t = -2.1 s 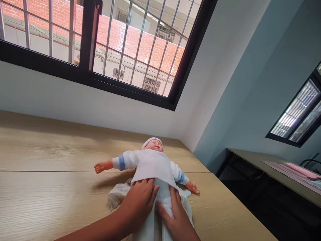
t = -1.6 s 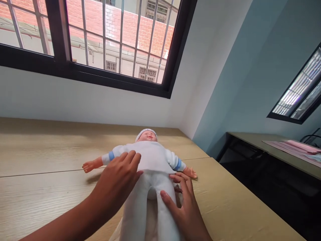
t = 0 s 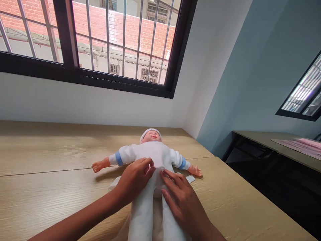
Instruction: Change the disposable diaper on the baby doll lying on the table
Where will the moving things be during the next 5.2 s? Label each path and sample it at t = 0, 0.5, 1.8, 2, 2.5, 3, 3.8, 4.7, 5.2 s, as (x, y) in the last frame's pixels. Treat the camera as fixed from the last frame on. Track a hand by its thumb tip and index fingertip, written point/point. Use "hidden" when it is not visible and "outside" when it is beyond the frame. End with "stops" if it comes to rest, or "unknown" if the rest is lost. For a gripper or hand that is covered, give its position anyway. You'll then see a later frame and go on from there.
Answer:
left hand: (151, 166)/(149, 174) (155, 171)/(157, 178) (159, 179)/(161, 180) (159, 177)/(160, 177) (160, 176)/(161, 177) (160, 177)/(161, 178) (157, 175)/(158, 183) (156, 180)/(164, 174) (158, 180)/(161, 181)
right hand: (166, 192)/(159, 174) (161, 194)/(152, 177) (171, 184)/(168, 177) (169, 181)/(167, 175) (166, 177)/(162, 176) (168, 179)/(162, 179) (165, 181)/(159, 175) (166, 184)/(160, 181) (166, 183)/(164, 180)

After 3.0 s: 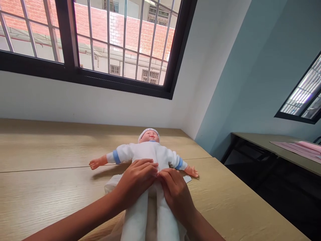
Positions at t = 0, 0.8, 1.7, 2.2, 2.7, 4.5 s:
right hand: (163, 177)/(157, 178) (160, 179)/(155, 174) (161, 182)/(155, 180) (162, 182)/(160, 179) (162, 182)/(159, 182) (170, 238)/outside

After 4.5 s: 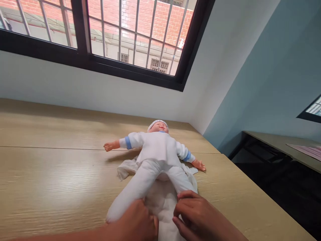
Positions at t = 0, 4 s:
white disposable diaper: (162, 199) (166, 162)
right hand: (177, 219)/(180, 229) (187, 153)/(181, 156)

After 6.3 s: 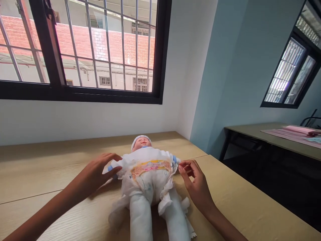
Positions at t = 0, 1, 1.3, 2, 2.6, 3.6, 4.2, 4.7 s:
white disposable diaper: (151, 178) (153, 190) (154, 190) (150, 188) (146, 182) (143, 182) (145, 181) (141, 186)
right hand: (180, 168)/(178, 168) (188, 223)/(192, 221) (184, 216)/(186, 213) (170, 173)/(178, 171) (159, 171)/(158, 166) (161, 135)/(155, 134) (113, 223)/(107, 212) (126, 170)/(125, 178)

